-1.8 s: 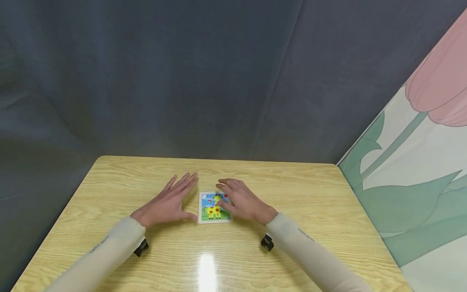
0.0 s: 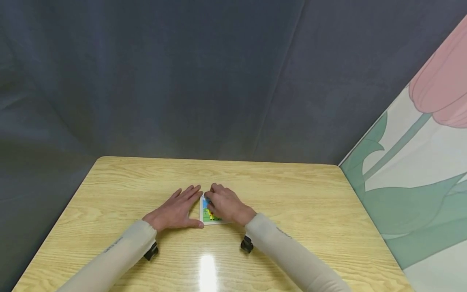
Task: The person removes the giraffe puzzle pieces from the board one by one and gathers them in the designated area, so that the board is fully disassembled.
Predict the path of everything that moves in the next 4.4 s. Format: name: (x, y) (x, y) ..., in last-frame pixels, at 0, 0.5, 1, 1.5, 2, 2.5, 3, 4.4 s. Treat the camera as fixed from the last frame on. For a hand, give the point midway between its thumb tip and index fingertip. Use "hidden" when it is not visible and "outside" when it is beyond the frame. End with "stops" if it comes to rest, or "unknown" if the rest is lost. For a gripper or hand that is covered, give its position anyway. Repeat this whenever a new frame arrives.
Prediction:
blue puzzle piece with white cloud: (205, 200) (205, 200) (204, 201) (206, 199) (206, 198) (207, 197) (208, 198) (235, 191)
right hand: (211, 201) (210, 204) (208, 200) (208, 202) (210, 199) (210, 200) (210, 201) (239, 189)

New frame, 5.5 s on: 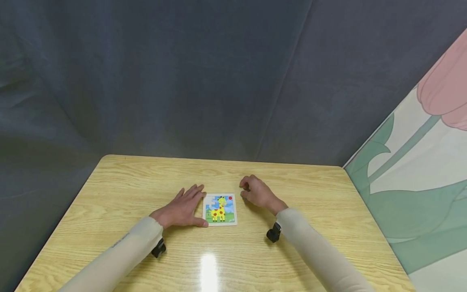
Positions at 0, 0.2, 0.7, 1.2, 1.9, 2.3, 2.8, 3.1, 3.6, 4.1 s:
right hand: (246, 191) (237, 197) (227, 201) (225, 204) (222, 203) (220, 204) (220, 204) (220, 202) stops

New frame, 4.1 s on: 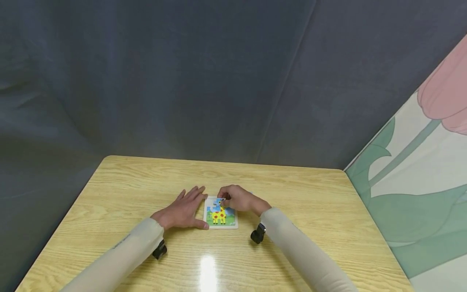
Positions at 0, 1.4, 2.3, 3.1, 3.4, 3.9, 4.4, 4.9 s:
puzzle piece with giraffe head: (221, 201) (251, 192) (261, 195) stops
right hand: (224, 203) (257, 193) (267, 195) (243, 200) (236, 205) stops

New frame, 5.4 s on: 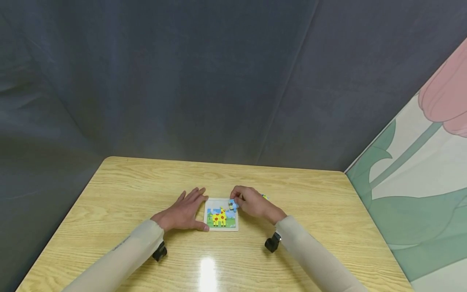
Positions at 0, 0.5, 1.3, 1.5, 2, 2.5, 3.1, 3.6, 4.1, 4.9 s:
blue puzzle piece with red sun: (233, 204) (249, 200) (273, 197) stops
right hand: (238, 200) (253, 195) (278, 193) (279, 194) (279, 195) (271, 193) (232, 206) (221, 212) stops

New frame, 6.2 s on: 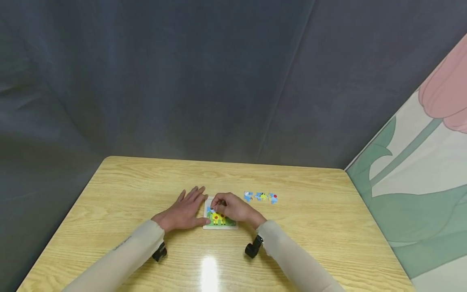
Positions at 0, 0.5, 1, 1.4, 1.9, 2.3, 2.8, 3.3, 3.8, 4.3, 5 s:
puzzle piece with sky, grass and giraffe rump: (212, 210) (212, 210) (216, 205) (226, 206) (243, 209) (249, 212) stops
right hand: (218, 208) (219, 206) (222, 203) (233, 203) (250, 207) (256, 210) (258, 210) (255, 205) (239, 209) (228, 215) (229, 211)

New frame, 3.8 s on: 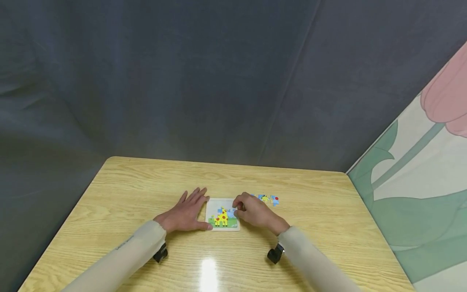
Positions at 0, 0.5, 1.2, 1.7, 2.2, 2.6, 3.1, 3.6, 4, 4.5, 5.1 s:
puzzle piece with yellow giraffe neck and chest: (223, 213) (222, 214) (223, 213) (223, 211) (236, 211) (251, 211) (265, 211) (266, 213) (264, 213) (263, 214) hidden
right hand: (240, 211) (229, 216) (230, 213) (233, 206) (246, 205) (262, 205) (275, 206) (275, 209) (273, 208) (268, 208) (243, 212)

